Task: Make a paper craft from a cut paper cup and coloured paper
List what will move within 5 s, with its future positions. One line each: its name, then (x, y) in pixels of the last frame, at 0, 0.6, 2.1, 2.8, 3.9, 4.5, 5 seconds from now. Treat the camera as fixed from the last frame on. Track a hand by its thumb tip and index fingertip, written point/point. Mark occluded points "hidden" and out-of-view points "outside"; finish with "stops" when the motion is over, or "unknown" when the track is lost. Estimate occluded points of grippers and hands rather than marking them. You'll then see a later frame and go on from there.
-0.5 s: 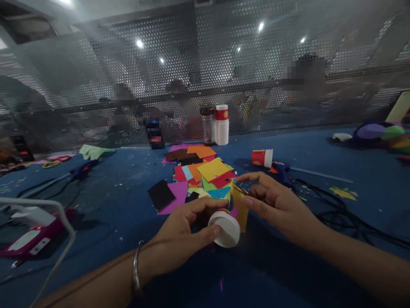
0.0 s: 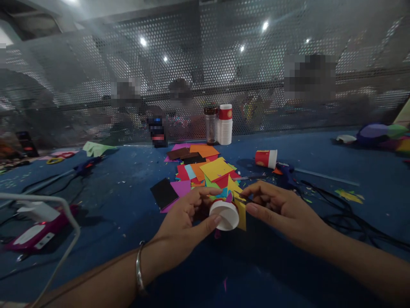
cut paper cup with purple strip: (224, 215) (224, 218) (227, 227) (206, 196) (222, 219) (214, 208) (211, 204)
yellow paper sheet: (239, 206) (241, 204) (238, 211) (237, 223) stops
small dark scissors: (244, 199) (245, 208) (246, 211) (248, 217) (253, 215) (250, 214) (246, 212)
left hand: (224, 218)/(221, 196) (220, 222)/(216, 207) (219, 231)/(223, 209) (209, 196)/(205, 185) (233, 226)/(221, 209) (223, 211)/(215, 195) (211, 197)/(207, 191)
right hand: (243, 205)/(239, 201) (240, 215)/(239, 214) (240, 216)/(240, 219) (248, 224)/(251, 223) (240, 209)/(243, 219) (247, 216)/(243, 213) (252, 217)/(253, 218)

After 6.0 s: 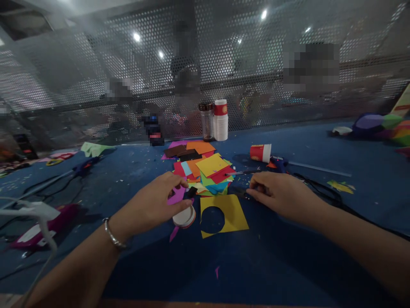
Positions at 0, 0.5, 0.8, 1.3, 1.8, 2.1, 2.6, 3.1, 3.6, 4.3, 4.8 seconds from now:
yellow paper sheet: (229, 215) (233, 216) (234, 217) (233, 218) (216, 180) (215, 168) (215, 161) (205, 156) (219, 167) (223, 176) (226, 181)
small dark scissors: (243, 193) (242, 192) (241, 192) (240, 191) (246, 182) (246, 194) (247, 191) (245, 183) (238, 179) hidden hidden
left hand: (193, 200)/(191, 191) (222, 213)/(217, 201) (219, 211)/(221, 202) (226, 211)/(224, 201) (217, 190)/(219, 166) (212, 176)/(209, 158) (213, 171)/(215, 166) (209, 168)/(204, 169) (225, 178)/(227, 177) (236, 186)/(238, 185) (235, 183)/(242, 184)
right hand: (250, 190)/(256, 194) (249, 191)/(253, 195) (246, 191)/(252, 197) (242, 195)/(245, 199) (248, 181)/(247, 181) (251, 199)/(252, 199) (254, 198)/(258, 202) (242, 191)/(239, 184) (239, 183)/(239, 187) (238, 185)/(242, 189) (239, 187)/(242, 190)

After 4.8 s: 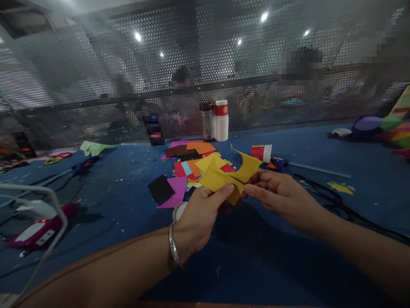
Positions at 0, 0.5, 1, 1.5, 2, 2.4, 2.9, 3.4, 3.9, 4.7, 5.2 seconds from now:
yellow paper sheet: (227, 181) (227, 183) (225, 187) (222, 187) (240, 199) (247, 204) (244, 203) (230, 189) stops
small dark scissors: hidden hidden hidden (248, 176) (247, 178) (247, 180) (246, 183) (245, 177) (244, 184) (243, 181) (249, 174)
left hand: (236, 183)/(244, 184) (239, 185)/(244, 188) (229, 177)/(233, 179) (228, 178)/(226, 177) (238, 186)/(242, 187) (247, 191)/(248, 193) (242, 189)/(244, 192) (228, 180)/(226, 178) stops
right hand: (241, 186)/(244, 190) (242, 188)/(247, 193) (241, 188)/(250, 193) (243, 182)/(249, 187) (241, 187)/(247, 194) (241, 189)/(246, 196) (242, 184)/(249, 192) (245, 181)/(247, 184) (243, 192)/(246, 193) (245, 189)/(248, 194) (247, 180)/(250, 185)

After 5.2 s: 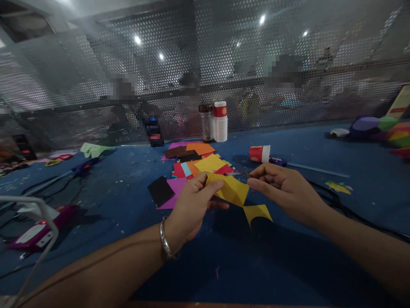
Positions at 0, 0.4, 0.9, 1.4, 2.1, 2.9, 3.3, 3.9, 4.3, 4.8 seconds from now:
yellow paper sheet: (230, 189) (243, 215) (244, 225) (230, 189) (227, 183) (227, 185) (225, 185) (243, 207) (230, 184) (231, 182)
small dark scissors: (247, 175) (247, 187) (251, 182) (256, 197) (244, 200) (244, 200) (244, 200) (244, 200) (244, 200) hidden
left hand: (226, 180)/(227, 180) (245, 203)/(245, 200) (256, 215)/(250, 219) (227, 183)/(228, 180) (223, 180)/(218, 171) (225, 184)/(215, 173) (222, 177)/(210, 169) (239, 213)/(236, 195) (239, 197)/(233, 185) (235, 189)/(230, 180)
right hand: (246, 180)/(249, 185) (239, 196)/(245, 191) (242, 193)/(250, 188) (248, 203)/(247, 203) (251, 189)/(244, 183) (245, 196)/(242, 194) (248, 194)/(237, 190) (256, 188)/(240, 191) (258, 187)/(241, 180) (250, 196)/(239, 196)

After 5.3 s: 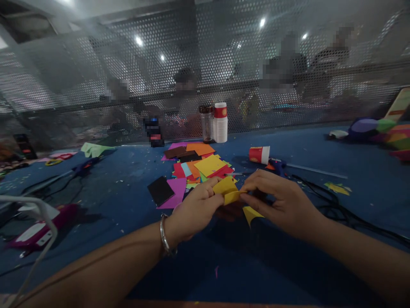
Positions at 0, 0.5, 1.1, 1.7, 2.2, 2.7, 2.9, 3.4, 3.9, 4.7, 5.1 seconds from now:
yellow paper sheet: (227, 190) (235, 204) (233, 197) (234, 199) (234, 202) (237, 203) (237, 202) (237, 201) (242, 203) (236, 207) (228, 190)
left hand: (235, 199)/(240, 191) (233, 202)/(244, 209) (243, 203)/(240, 207) (240, 203)/(240, 212) (237, 205)/(238, 213) (246, 210)/(240, 217) (250, 212)/(238, 219) (253, 218)/(245, 221) (252, 213)/(257, 237) (241, 198)/(231, 210) (232, 181)/(225, 191)
right hand: (243, 196)/(240, 198) (240, 200)/(242, 201) (239, 196)/(242, 192) (239, 194)/(240, 191) (237, 198)/(237, 197) (238, 193)/(243, 200) (239, 192)/(244, 199) (239, 188)/(243, 195) (240, 190)/(244, 197) (239, 193)/(245, 202) (244, 199)/(237, 195)

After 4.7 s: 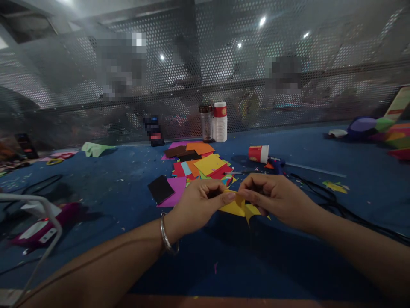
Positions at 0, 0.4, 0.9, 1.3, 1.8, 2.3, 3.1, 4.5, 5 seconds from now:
yellow paper sheet: (234, 204) (226, 187) (231, 188) (234, 192) (237, 191) (235, 190) stops
left hand: (239, 195)/(230, 208) (231, 179)/(224, 189) (235, 187)/(236, 184) (235, 188)/(243, 193) (239, 198)/(244, 190) (234, 193)/(240, 191) (237, 195)/(239, 202) (236, 205)/(232, 210) (219, 197)/(221, 198)
right hand: (237, 191)/(243, 200) (243, 197)/(236, 192) (244, 192)/(239, 194) (245, 190)/(241, 193) (244, 190)/(242, 191) (240, 190)/(240, 194) (239, 192)/(240, 198) (237, 201)/(240, 208) (239, 201)/(242, 206)

